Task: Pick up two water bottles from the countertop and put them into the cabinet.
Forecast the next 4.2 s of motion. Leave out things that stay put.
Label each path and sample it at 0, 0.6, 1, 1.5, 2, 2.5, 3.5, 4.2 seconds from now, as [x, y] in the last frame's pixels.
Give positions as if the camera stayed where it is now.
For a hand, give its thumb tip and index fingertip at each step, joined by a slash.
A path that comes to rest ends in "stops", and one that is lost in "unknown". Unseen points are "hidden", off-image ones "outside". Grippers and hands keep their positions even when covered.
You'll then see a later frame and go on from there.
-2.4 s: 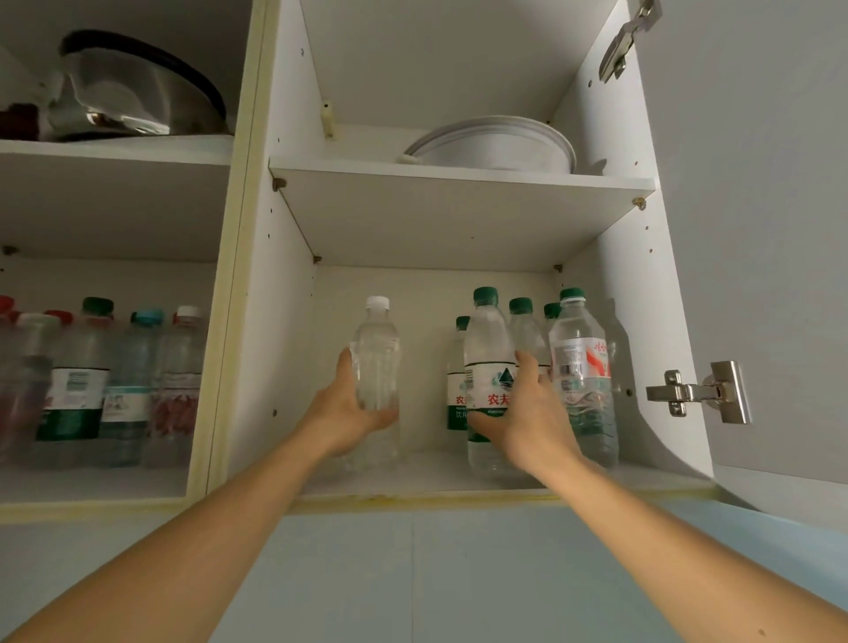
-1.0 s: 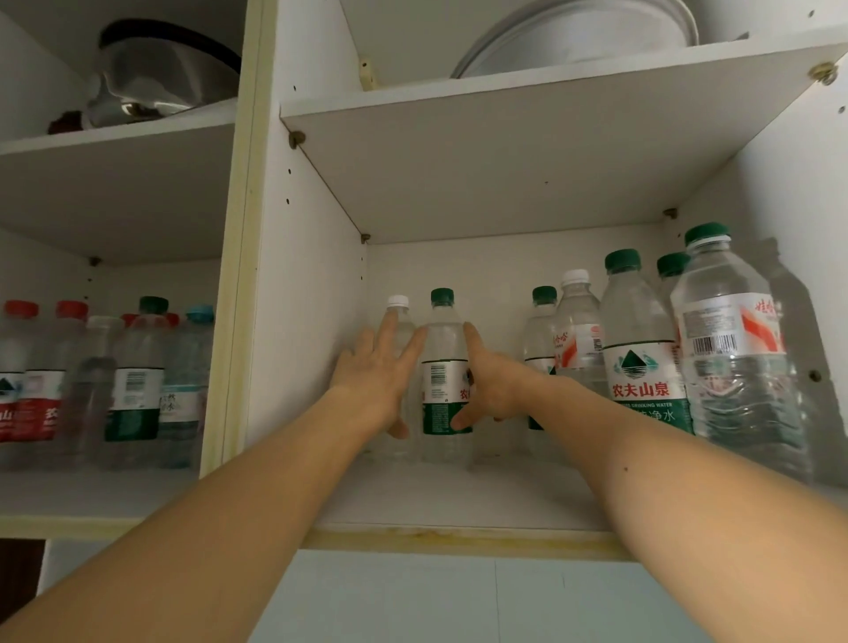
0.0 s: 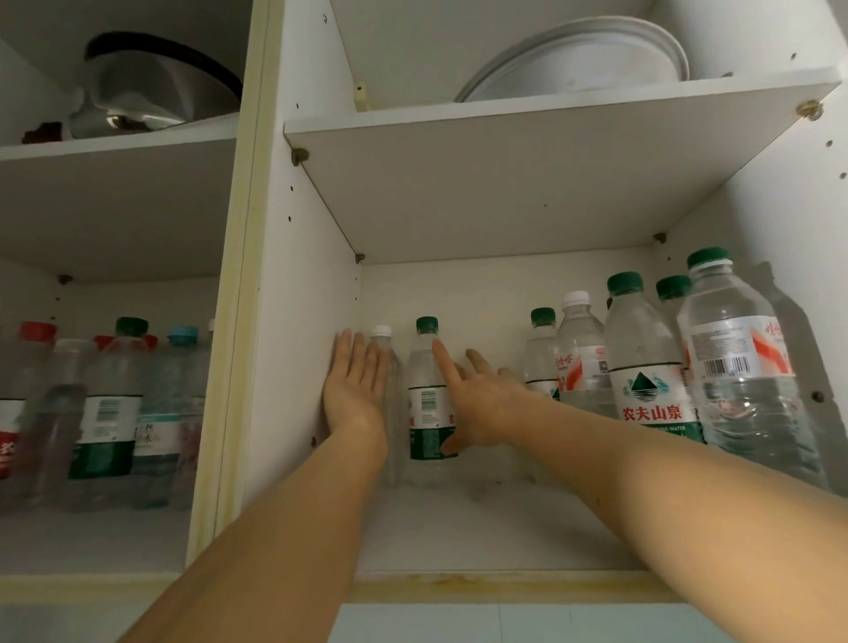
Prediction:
green-capped bottle with green label: [644, 378] [644, 378] [644, 378] [644, 378] [654, 382] [654, 378] [486, 397] [470, 397]
green-capped bottle with red and white label: [742, 369] [742, 369] [742, 369] [742, 369] [747, 370] [758, 373] [541, 388] [521, 393]
left hand: [377, 443]/[383, 344] [380, 449]/[382, 339] [461, 406]/[428, 351] [656, 380]/[598, 337] [687, 390]/[622, 347] [670, 395]/[616, 343] [504, 406]/[457, 320] [476, 448]/[452, 330]
right hand: [438, 446]/[436, 337] [427, 450]/[430, 345] [491, 392]/[483, 350] [700, 421]/[737, 300] [702, 423]/[755, 322] [707, 421]/[752, 331] [524, 456]/[555, 358] [518, 456]/[511, 319]

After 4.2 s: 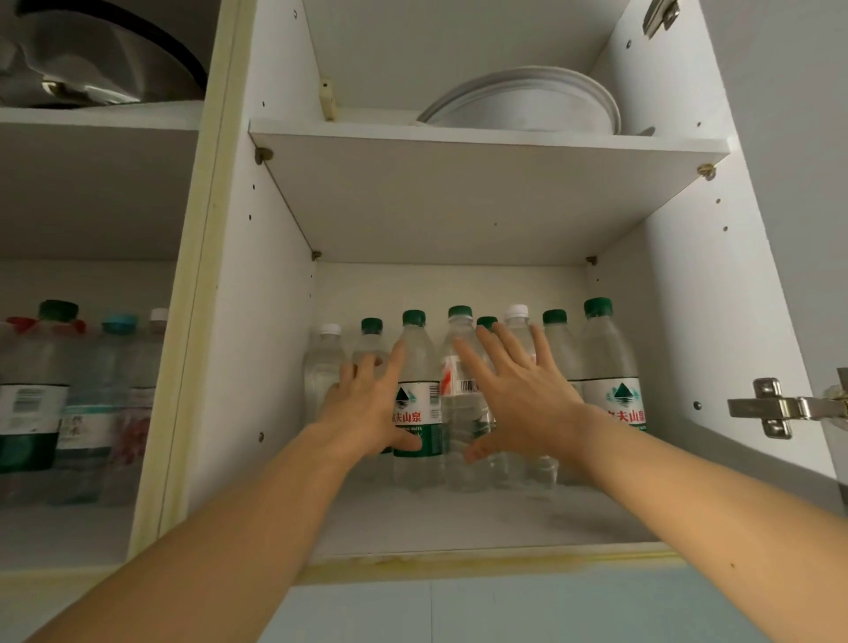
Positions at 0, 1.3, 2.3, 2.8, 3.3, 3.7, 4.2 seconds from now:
green-capped bottle with green label: [416, 398] [415, 401] [468, 399] stops
green-capped bottle with red and white label: [462, 395] [455, 398] [474, 371] stops
white-capped bottle with red and white label: [525, 378] [525, 378] [525, 378] [530, 397] [484, 396] [446, 400] [450, 388]
green-capped bottle with green label: [611, 384] [611, 384] [611, 384] [608, 391] [613, 391] [624, 396] [632, 394]
left hand: [419, 444]/[403, 333] [428, 419]/[412, 338] [511, 383]/[470, 315] [554, 405]/[502, 357] [505, 401]/[462, 360] [471, 406]/[410, 327] [560, 416]/[527, 319]
right hand: [456, 452]/[458, 327] [446, 443]/[446, 339] [561, 390]/[594, 314] [592, 420]/[630, 332] [597, 420]/[639, 337] [584, 414]/[654, 335] [592, 411]/[662, 335]

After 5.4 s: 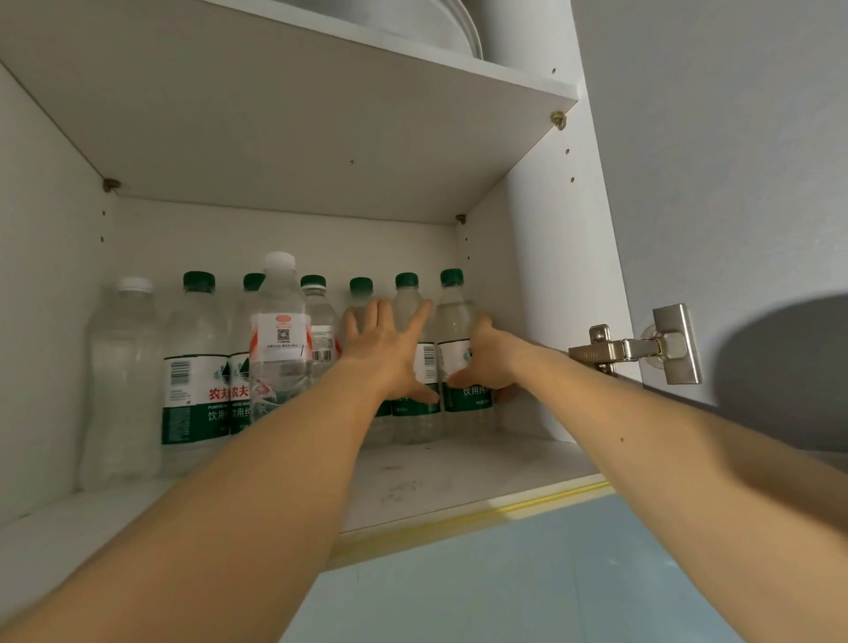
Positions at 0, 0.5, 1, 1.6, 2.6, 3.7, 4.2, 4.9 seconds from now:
white-capped bottle with red and white label: [280, 358] [280, 358] [280, 358] [280, 358] [276, 361] [69, 369] [9, 370] outside
left hand: [439, 398]/[426, 295] [425, 403]/[421, 294] [422, 396]/[412, 298] [416, 399]/[412, 298] [65, 268]/[77, 201] outside outside outside
right hand: [448, 379]/[473, 337] [481, 402]/[437, 289] [462, 404]/[439, 288] [452, 391]/[444, 302] [270, 358]/[302, 301] [50, 407]/[91, 384] outside/[54, 383] outside/[223, 580]

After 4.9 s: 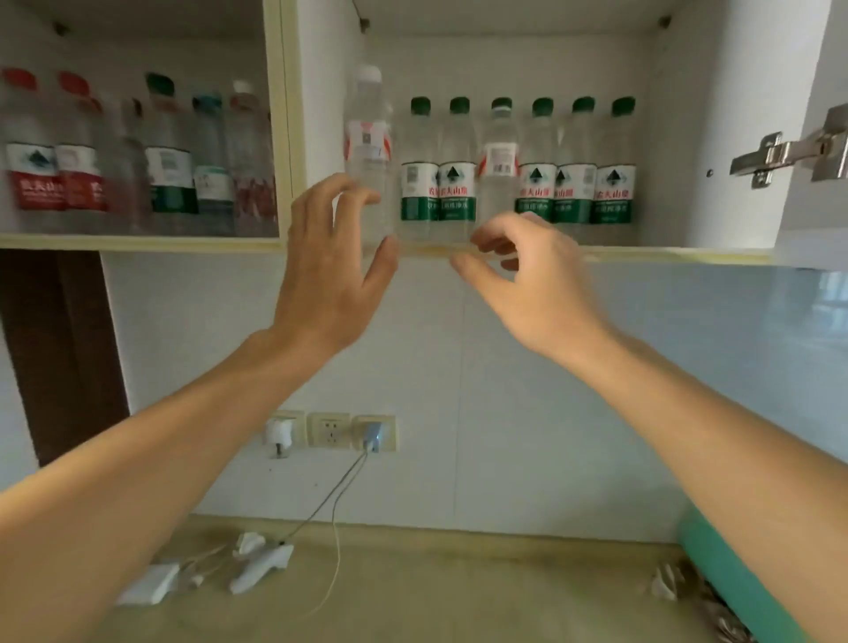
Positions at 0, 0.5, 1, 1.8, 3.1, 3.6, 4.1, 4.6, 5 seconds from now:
green-capped bottle with yellowish neck ring: hidden outside outside outside outside outside outside [398, 538] [361, 328]
white-capped bottle with red and white label: hidden outside outside outside outside outside outside [483, 589] [484, 371]
left hand: [393, 235]/[373, 202] [413, 588]/[400, 557] outside outside outside outside outside [421, 583]/[393, 528] [365, 363]/[355, 328]
right hand: [458, 254]/[474, 245] [473, 606]/[477, 588] outside outside outside outside outside [451, 630]/[476, 597] [442, 415]/[467, 382]

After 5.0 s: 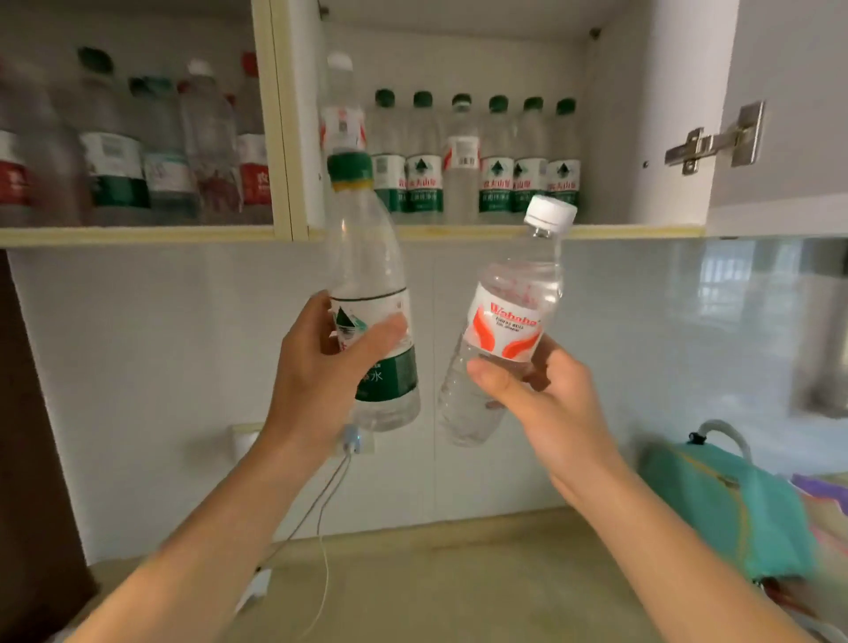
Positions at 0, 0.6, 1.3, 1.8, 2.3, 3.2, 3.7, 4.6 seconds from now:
green-capped bottle with yellowish neck ring: [372, 298] [402, 113] [403, 148] [413, 160] stops
white-capped bottle with red and white label: [505, 325] [493, 111] [454, 149] [463, 152] stops
left hand: [397, 325]/[375, 296] [433, 88]/[412, 87] [432, 132]/[412, 132] [382, 124]/[366, 126] [277, 451]/[280, 453] outside outside outside
right hand: [475, 367]/[485, 339] [472, 90]/[490, 96] [448, 136]/[467, 140] [451, 152]/[474, 97] [339, 461]/[337, 459] outside outside outside

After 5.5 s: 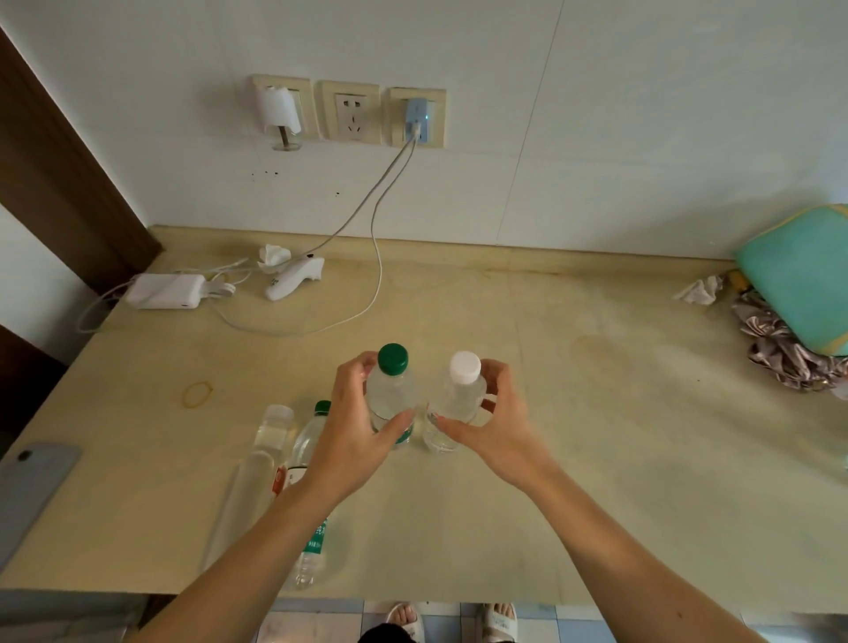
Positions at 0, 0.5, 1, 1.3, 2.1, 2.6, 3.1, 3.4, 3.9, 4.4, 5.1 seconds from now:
green-capped bottle with green label: [391, 395] [395, 391] [431, 296] outside hidden hidden hidden hidden hidden hidden hidden
white-capped bottle with red and white label: [454, 402] [458, 397] [535, 319] outside hidden hidden hidden hidden hidden hidden hidden
green-capped bottle with green label: [303, 484] [303, 484] [303, 484] [303, 484] [303, 484] [303, 484] [303, 484] [303, 484] [303, 484] [303, 484] [302, 507]
left hand: [415, 410]/[380, 352] [418, 425]/[382, 387] [459, 336]/[411, 282] [612, 105]/outside unknown
right hand: [431, 420]/[468, 366] [428, 441]/[451, 393] [478, 362]/[515, 308] [634, 147]/[713, 68] unknown

